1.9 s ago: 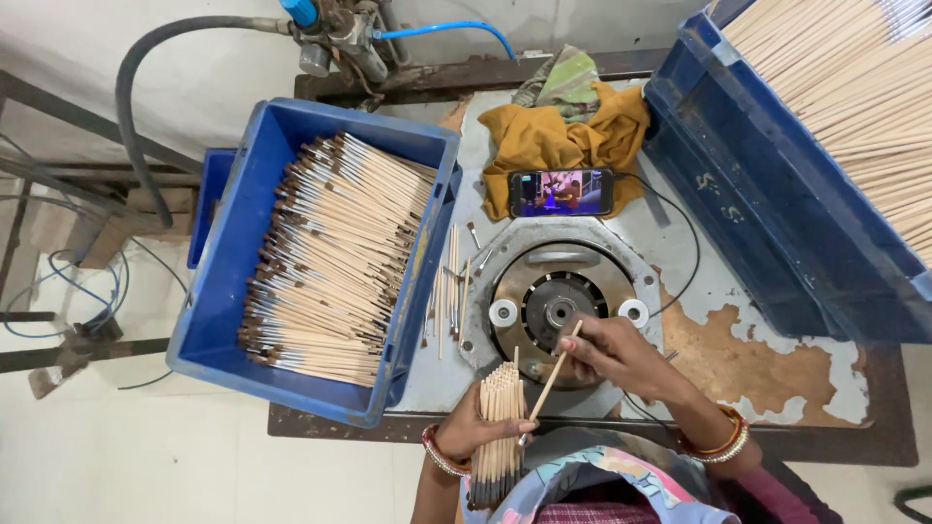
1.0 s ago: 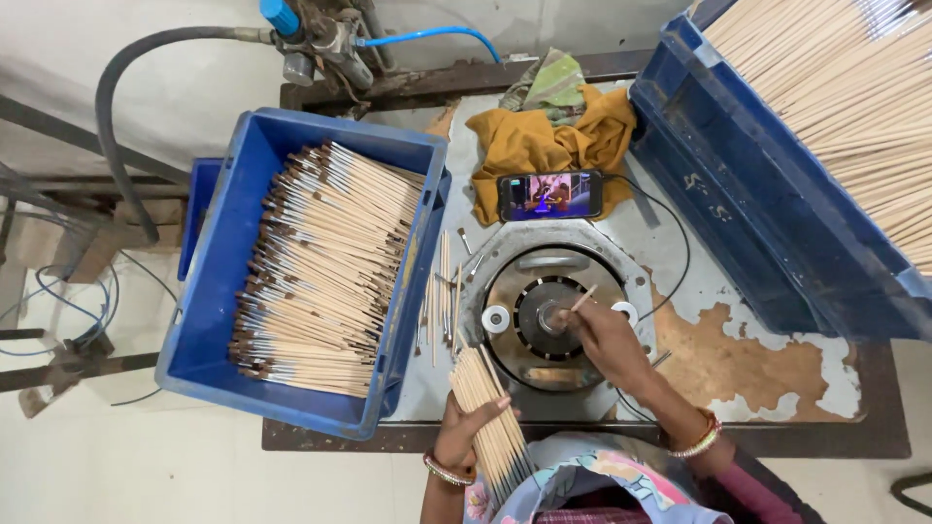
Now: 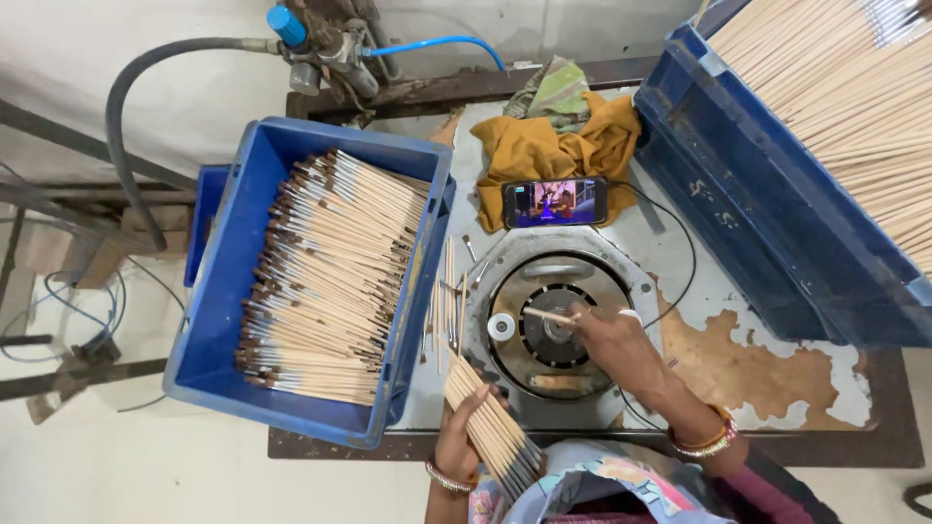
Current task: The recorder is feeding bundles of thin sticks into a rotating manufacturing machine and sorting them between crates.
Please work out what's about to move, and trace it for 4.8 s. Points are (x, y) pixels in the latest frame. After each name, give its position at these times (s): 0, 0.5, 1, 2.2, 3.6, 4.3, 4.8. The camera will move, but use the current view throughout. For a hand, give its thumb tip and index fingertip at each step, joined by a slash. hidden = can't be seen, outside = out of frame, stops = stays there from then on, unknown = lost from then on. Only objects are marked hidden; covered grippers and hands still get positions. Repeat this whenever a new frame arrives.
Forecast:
small bunch of wooden paintbrushes: (580, 325) (556, 391) (585, 327) (578, 335) (614, 353) (550, 402) (578, 338)
left hand: (481, 397)/(481, 383) (526, 415)/(518, 384) (485, 392)/(488, 385) (500, 410)/(491, 393) (511, 397)/(499, 374) (524, 420)/(518, 390) (483, 401)/(482, 392)
right hand: (582, 331)/(573, 311) (542, 399)/(538, 387) (591, 337)/(587, 316) (569, 343)/(558, 331) (602, 368)/(583, 353) (546, 409)/(534, 395) (582, 338)/(568, 320)

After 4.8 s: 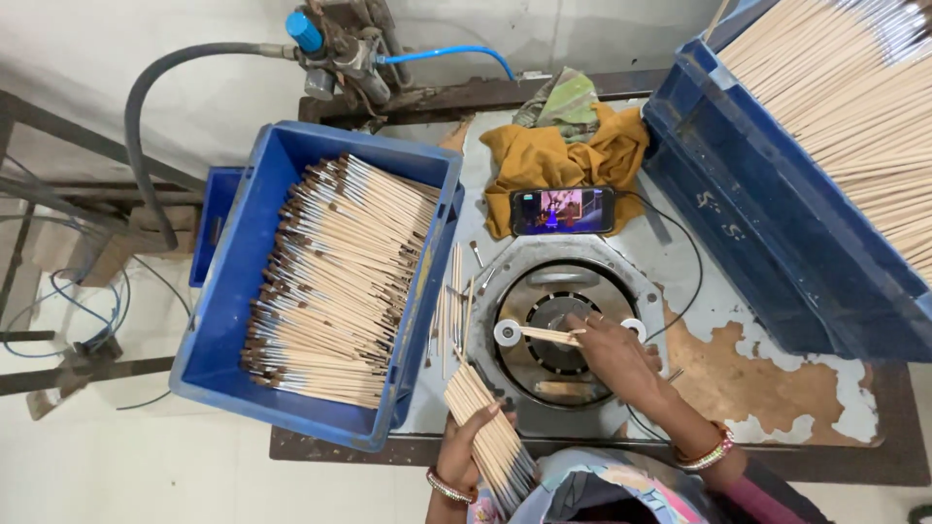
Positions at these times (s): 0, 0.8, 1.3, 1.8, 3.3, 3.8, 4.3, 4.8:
large bundle of wooden paintbrushes: (489, 434) (489, 426) (514, 427) (502, 418) (503, 427) (488, 425) (507, 428) (494, 428)
small bunch of wooden paintbrushes: (582, 341) (583, 336) (563, 396) (666, 343) (567, 372) (579, 339) (580, 389) (578, 340)
left hand: (488, 403)/(486, 393) (485, 396)/(484, 386) (538, 414)/(532, 383) (518, 394)/(513, 384) (523, 417)/(512, 381) (486, 392)/(491, 385) (527, 412)/(522, 384) (501, 405)/(501, 396)
right hand: (587, 341)/(573, 322) (580, 338)/(576, 320) (550, 409)/(550, 387) (637, 350)/(645, 328) (559, 383)/(551, 352) (579, 337)/(572, 319) (570, 400)/(573, 383) (580, 341)/(566, 317)

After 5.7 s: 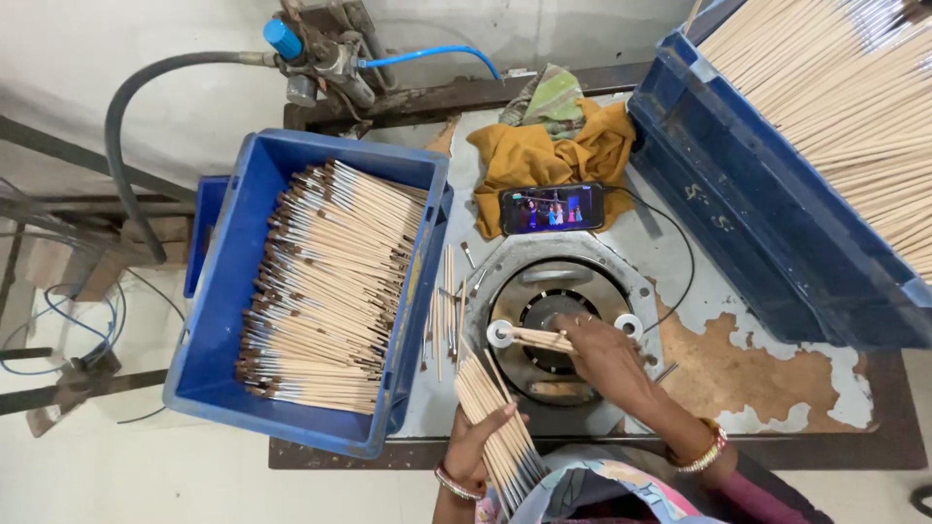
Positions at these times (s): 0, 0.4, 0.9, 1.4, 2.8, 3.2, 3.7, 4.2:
small bunch of wooden paintbrushes: (572, 345) (602, 344) (574, 353) (580, 341) (574, 341) (568, 396) (574, 339) (567, 399)
left hand: (508, 411)/(505, 397) (510, 404)/(508, 391) (514, 409)/(509, 389) (488, 392)/(495, 387) (508, 407)/(505, 393) (533, 427)/(526, 387) (498, 401)/(492, 387) (530, 423)/(524, 390)
right hand: (577, 349)/(559, 327) (600, 347)/(590, 332) (572, 362)/(559, 331) (583, 343)/(567, 317) (575, 339)/(563, 317) (555, 408)/(550, 391) (578, 346)/(568, 317) (559, 408)/(545, 394)

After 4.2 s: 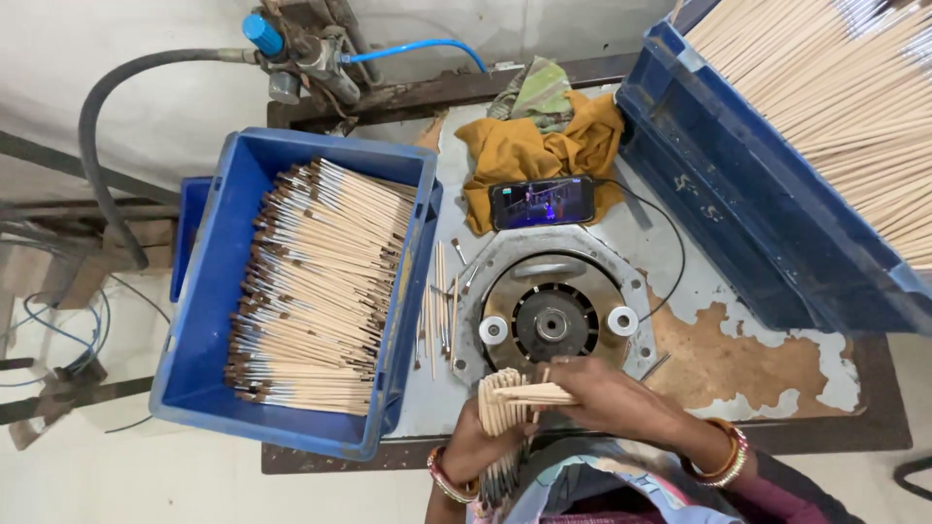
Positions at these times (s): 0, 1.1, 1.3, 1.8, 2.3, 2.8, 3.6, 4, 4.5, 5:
large bundle of wooden paintbrushes: (502, 424) (524, 429) (504, 418) (483, 426) (493, 412) (491, 419) (494, 418) (503, 405) (509, 411) (506, 414)
small bunch of wooden paintbrushes: (561, 394) (555, 412) (593, 366) (570, 336) (586, 366) (569, 334) (567, 336) (576, 341) (576, 348) (568, 357)
left hand: (525, 420)/(518, 387) (547, 434)/(546, 399) (527, 408)/(517, 386) (490, 411)/(490, 400) (516, 400)/(510, 382) (505, 416)/(502, 401) (509, 404)/(500, 388) (521, 399)/(516, 385) (535, 408)/(519, 385) (533, 414)/(518, 395)
right hand: (553, 404)/(539, 391) (555, 432)/(551, 405) (577, 380)/(571, 361) (573, 339)/(558, 307) (586, 372)/(574, 356) (566, 337)/(555, 316) (570, 337)/(559, 314) (544, 350)/(543, 339) (544, 356)/(548, 348) (534, 369)/(546, 359)

